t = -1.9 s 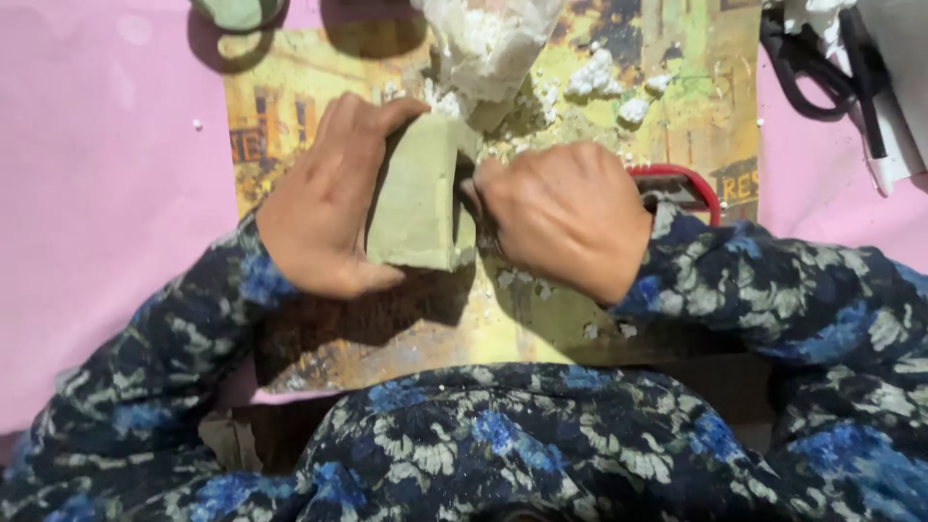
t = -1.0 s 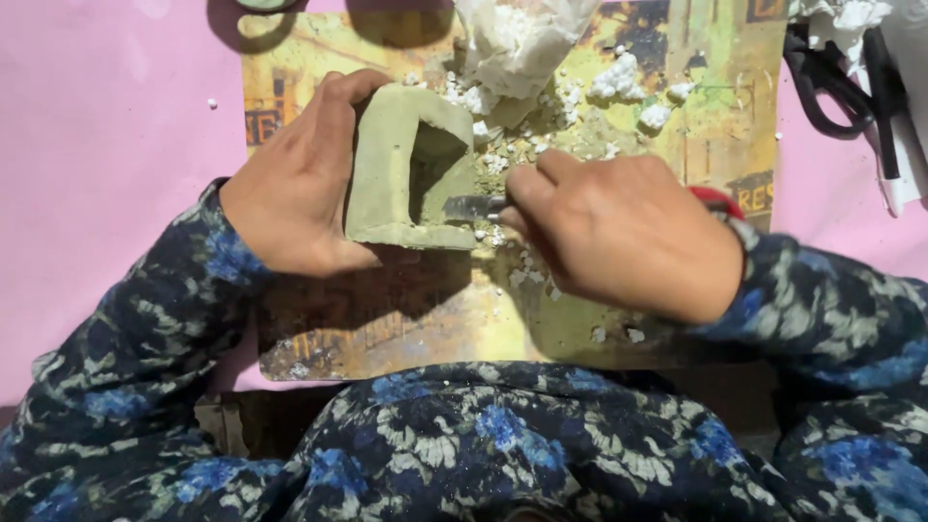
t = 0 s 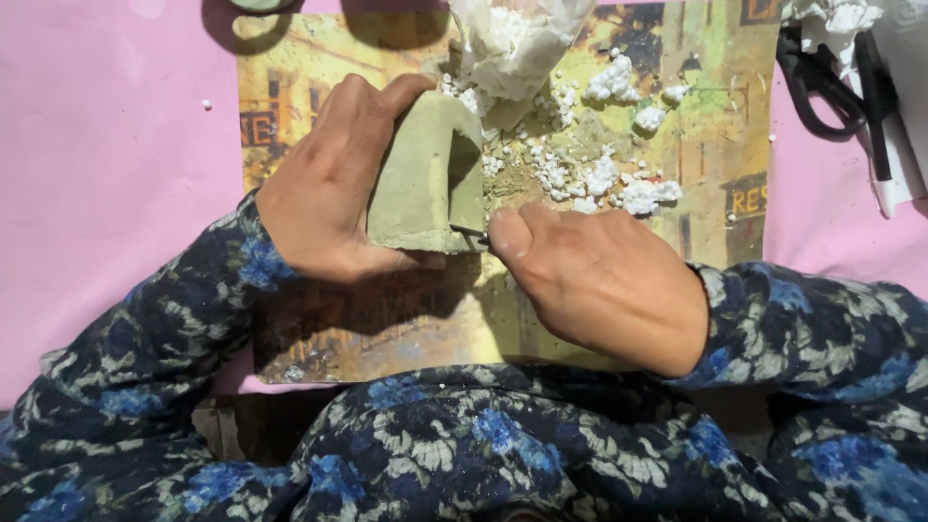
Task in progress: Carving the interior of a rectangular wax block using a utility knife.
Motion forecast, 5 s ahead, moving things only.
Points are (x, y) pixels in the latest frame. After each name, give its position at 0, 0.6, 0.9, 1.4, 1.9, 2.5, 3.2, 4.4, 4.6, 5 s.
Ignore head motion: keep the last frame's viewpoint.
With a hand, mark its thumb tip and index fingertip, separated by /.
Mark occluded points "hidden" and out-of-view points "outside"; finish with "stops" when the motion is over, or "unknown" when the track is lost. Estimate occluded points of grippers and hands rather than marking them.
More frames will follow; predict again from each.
left hand: (440, 261)/(422, 78) (434, 261)/(422, 74) (433, 257)/(424, 75) (435, 258)/(419, 77) (433, 262)/(421, 76) (435, 257)/(420, 80) (430, 256)/(421, 74) (417, 252)/(414, 77) (423, 255)/(412, 78) (428, 256)/(418, 79)
right hand: (530, 250)/(530, 234) (530, 238)/(542, 229) (527, 246)/(532, 238) (544, 242)/(542, 234) (550, 252)/(545, 236) (554, 254)/(545, 243) (537, 265)/(530, 242) (538, 252)/(540, 239) (532, 264)/(527, 247) (529, 267)/(527, 252)

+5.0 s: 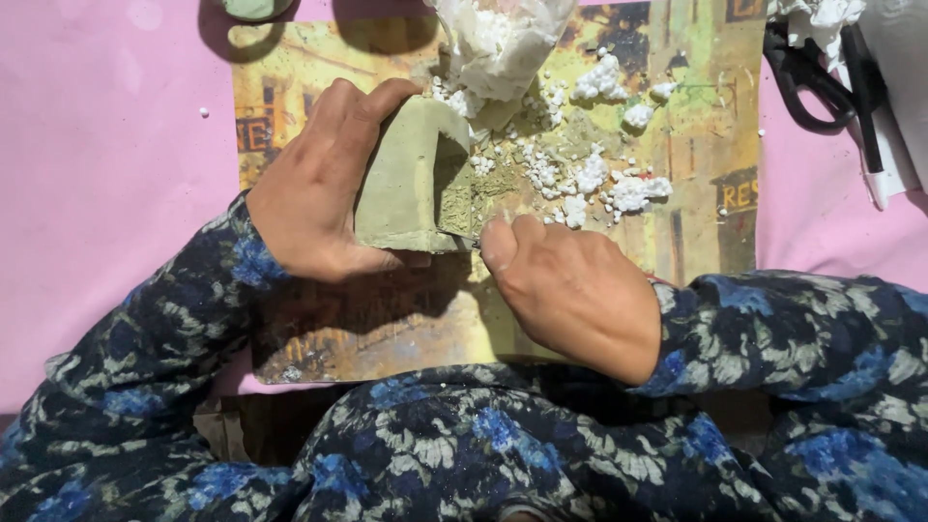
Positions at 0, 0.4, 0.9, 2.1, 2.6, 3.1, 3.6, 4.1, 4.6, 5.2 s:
pale green hollow wax block: (413, 177) (414, 177) (416, 177) (416, 182) (417, 180) (417, 182) (419, 184) (421, 186) (421, 194) (437, 204)
metal utility knife blade: (464, 241) (470, 233) (468, 234) (464, 207) (461, 205) (462, 201) (467, 199) (469, 195) (480, 187) (551, 152)
left hand: (423, 256)/(409, 82) (422, 257)/(402, 83) (413, 252)/(409, 81) (428, 252)/(412, 82) (424, 256)/(413, 83) (428, 262)/(413, 86) (431, 262)/(414, 88) (431, 263)/(419, 91) (435, 270)/(424, 99) (404, 268)/(466, 107)
right hand: (523, 265)/(521, 250) (525, 253)/(530, 243) (521, 259)/(527, 249) (484, 213)/(525, 231) (480, 213)/(517, 229) (481, 204)/(518, 216) (486, 200)/(530, 217) (492, 201)/(537, 217) (495, 196)/(539, 213) (571, 167)/(604, 166)

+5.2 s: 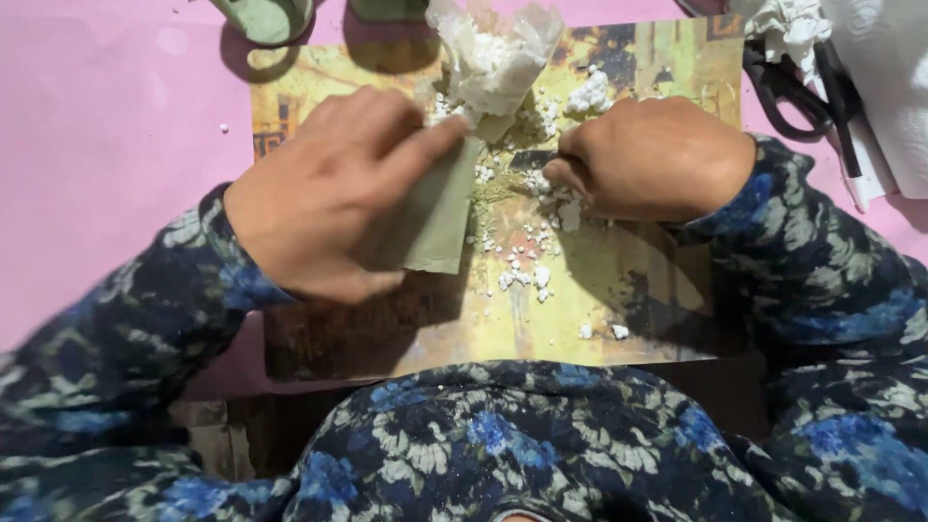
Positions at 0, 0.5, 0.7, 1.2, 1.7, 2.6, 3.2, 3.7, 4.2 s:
pale green hollow wax block: (426, 207) (460, 225) (460, 201) (408, 185) (421, 224) (432, 214) (433, 199) (431, 236) (400, 217)
metal utility knife blade: (536, 160) (547, 163) (536, 145) (539, 169) (551, 158) (518, 188) (533, 178) (511, 197) (564, 155)
left hand: (395, 270)/(452, 115) (440, 236)/(488, 149) (408, 236)/(491, 92) (365, 250)/(393, 91) (358, 295)/(402, 128) (395, 291)/(387, 93) (390, 260)/(399, 117) (374, 261)/(450, 134) (347, 246)/(422, 133)
right hand: (555, 174)/(587, 173) (560, 174)/(594, 176) (555, 162)/(584, 158) (556, 209)/(564, 180) (527, 218)/(506, 145) (504, 214)/(492, 165) (497, 205)/(506, 180) (492, 233)/(487, 191) (534, 187)/(531, 149)

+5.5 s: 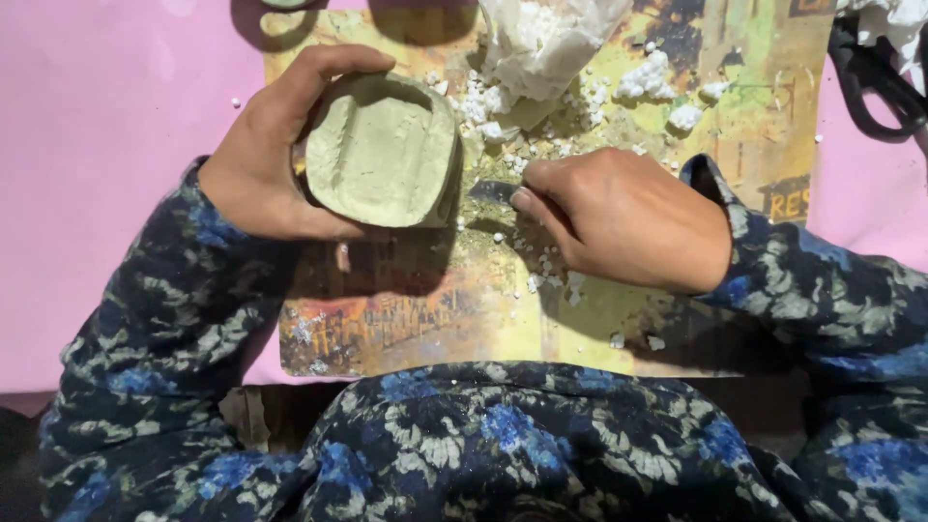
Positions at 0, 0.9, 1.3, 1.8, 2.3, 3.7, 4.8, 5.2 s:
pale green hollow wax block: (386, 152) (450, 182) (474, 200) (480, 202) (479, 198) (470, 194) stops
metal utility knife blade: (497, 191) (533, 184) (516, 184) (506, 211) (509, 176) (502, 209) (502, 186) (500, 176)
left hand: (380, 240)/(385, 66) (472, 249)/(414, 103) (471, 277)/(459, 155) (482, 271)/(467, 155) (471, 248)/(467, 142) (467, 245)/(450, 137) (471, 260)/(460, 142) (471, 251)/(456, 133)
right hand: (519, 205)/(561, 215) (558, 206)/(599, 214) (531, 188)/(568, 182) (550, 223)/(558, 214) (552, 188)/(561, 178) (545, 211)/(560, 212) (541, 205)/(552, 198) (546, 181)/(557, 185)

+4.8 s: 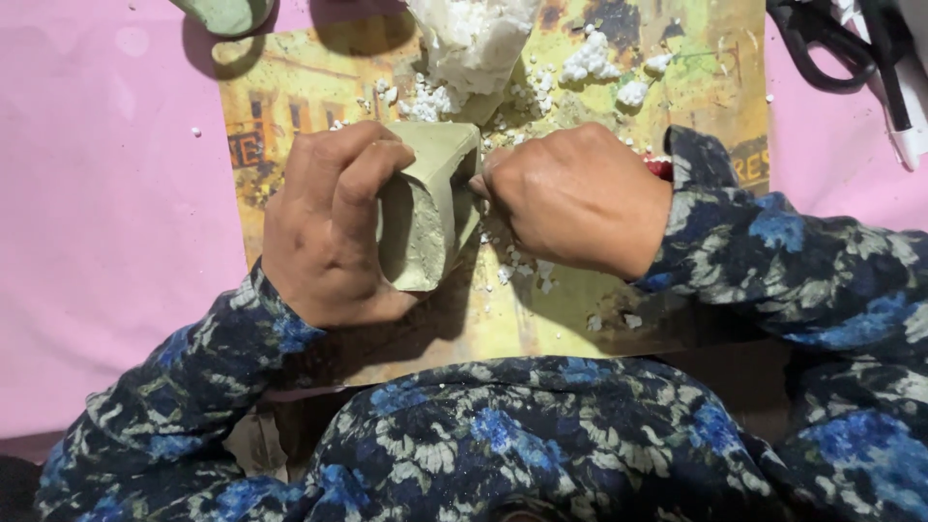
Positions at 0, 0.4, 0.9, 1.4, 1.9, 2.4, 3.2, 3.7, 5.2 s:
metal utility knife blade: (467, 184) (463, 174) (456, 180) (458, 172) (471, 208) (461, 179) (466, 174) (466, 171) (467, 180)
left hand: (438, 263)/(403, 147) (436, 254)/(395, 139) (438, 245)/(387, 135) (435, 254)/(390, 136) (423, 262)/(395, 147) (423, 255)/(396, 133) (427, 254)/(403, 145) (428, 254)/(399, 140) (421, 254)/(400, 135)
right hand: (509, 199)/(520, 191) (510, 175)/(522, 177) (507, 185)/(516, 177) (487, 178)/(523, 184) (503, 203)/(532, 211) (501, 200)/(512, 197) (508, 173)/(522, 177) (482, 180)/(514, 185) (485, 177)/(524, 180)

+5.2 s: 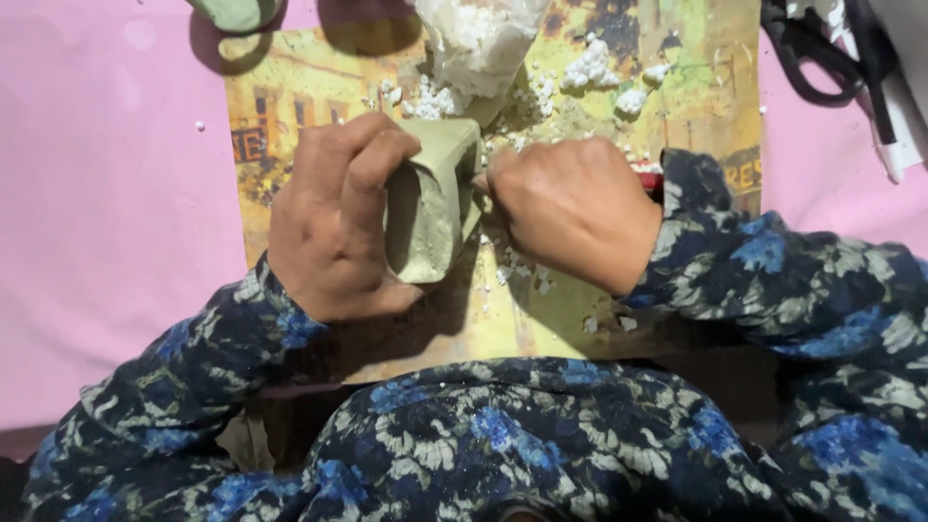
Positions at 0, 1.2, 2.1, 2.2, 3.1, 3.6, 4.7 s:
pale green hollow wax block: (431, 196) (434, 198) (432, 194) (432, 199) (364, 102) (342, 100) (407, 202)
metal utility knife blade: (471, 181) (471, 196) (467, 197) (468, 199) (519, 183) (519, 184) (528, 140)
left hand: (426, 254)/(410, 134) (433, 260)/(413, 144) (432, 254)/(408, 133) (430, 276)/(408, 148) (383, 193)/(471, 147) (381, 191)/(472, 146) (393, 281)/(349, 138)
right hand: (490, 178)/(527, 182) (516, 203)/(524, 199) (510, 199)/(519, 196) (507, 205)/(518, 202) (546, 196)/(571, 191) (544, 192)/(579, 192) (568, 162)/(623, 162)

